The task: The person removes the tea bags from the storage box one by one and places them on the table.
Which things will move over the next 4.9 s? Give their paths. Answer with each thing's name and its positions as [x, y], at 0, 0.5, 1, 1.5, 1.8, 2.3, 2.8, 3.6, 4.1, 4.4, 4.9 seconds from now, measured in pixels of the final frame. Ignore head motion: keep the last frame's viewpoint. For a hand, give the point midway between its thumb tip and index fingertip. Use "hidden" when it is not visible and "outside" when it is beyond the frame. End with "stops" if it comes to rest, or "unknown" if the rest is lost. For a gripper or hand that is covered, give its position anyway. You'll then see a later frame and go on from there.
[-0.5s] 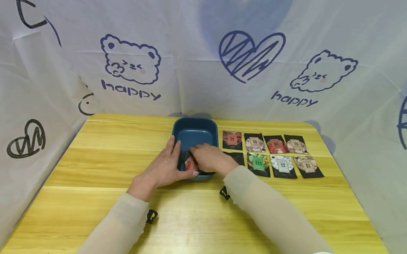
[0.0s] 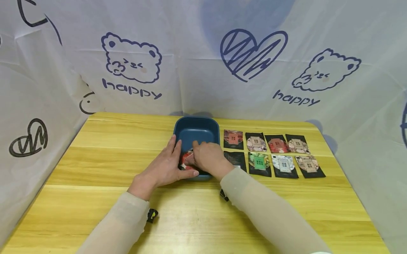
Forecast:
orange-red and black tea bag: [188, 159] [188, 160] [189, 158] [200, 145] [212, 142] [238, 147] [243, 175] [237, 188] stops
right hand: [190, 151] [190, 149] [190, 153] [199, 135] [212, 134] [235, 140] [241, 164] [236, 177] stops

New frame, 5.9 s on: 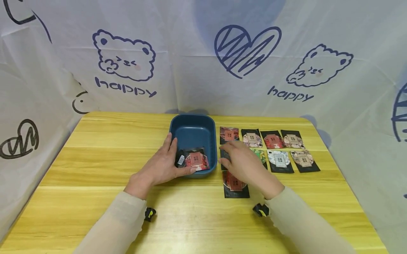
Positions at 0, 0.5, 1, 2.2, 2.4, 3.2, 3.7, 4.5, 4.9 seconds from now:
pink-red and black tea bag: [196, 160] [190, 161] [189, 160] [188, 154] [188, 151] [208, 142] [245, 155] [262, 185] [260, 186]
right hand: [217, 153] [192, 157] [190, 155] [186, 147] [187, 146] [205, 139] [239, 151] [255, 178] [254, 181]

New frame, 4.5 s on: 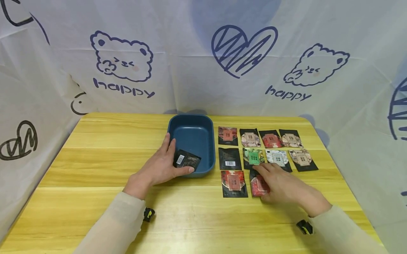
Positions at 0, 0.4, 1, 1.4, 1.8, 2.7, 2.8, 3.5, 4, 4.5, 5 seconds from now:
black tea bag with barcode: [187, 160] [187, 160] [187, 160] [187, 160] [187, 160] [182, 159] [181, 159] [181, 156] [183, 150] [181, 154] [181, 156]
right hand: [254, 177] [252, 180] [252, 180] [247, 177] [223, 157] [187, 154] [188, 157] [188, 156] [185, 149] [181, 152] [180, 151]

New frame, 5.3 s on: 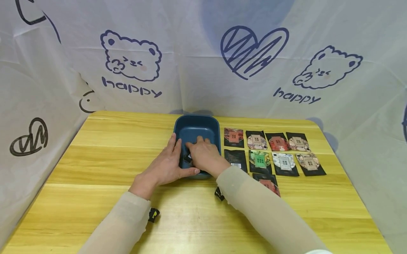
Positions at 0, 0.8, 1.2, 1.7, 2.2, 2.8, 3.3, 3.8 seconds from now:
black tea bag with barcode: [188, 155] [192, 155] [187, 159] [187, 156] [205, 147] [243, 145] [285, 164] [296, 188]
right hand: [187, 151] [189, 143] [184, 150] [185, 151] [198, 136] [238, 137] [275, 152] [284, 174]

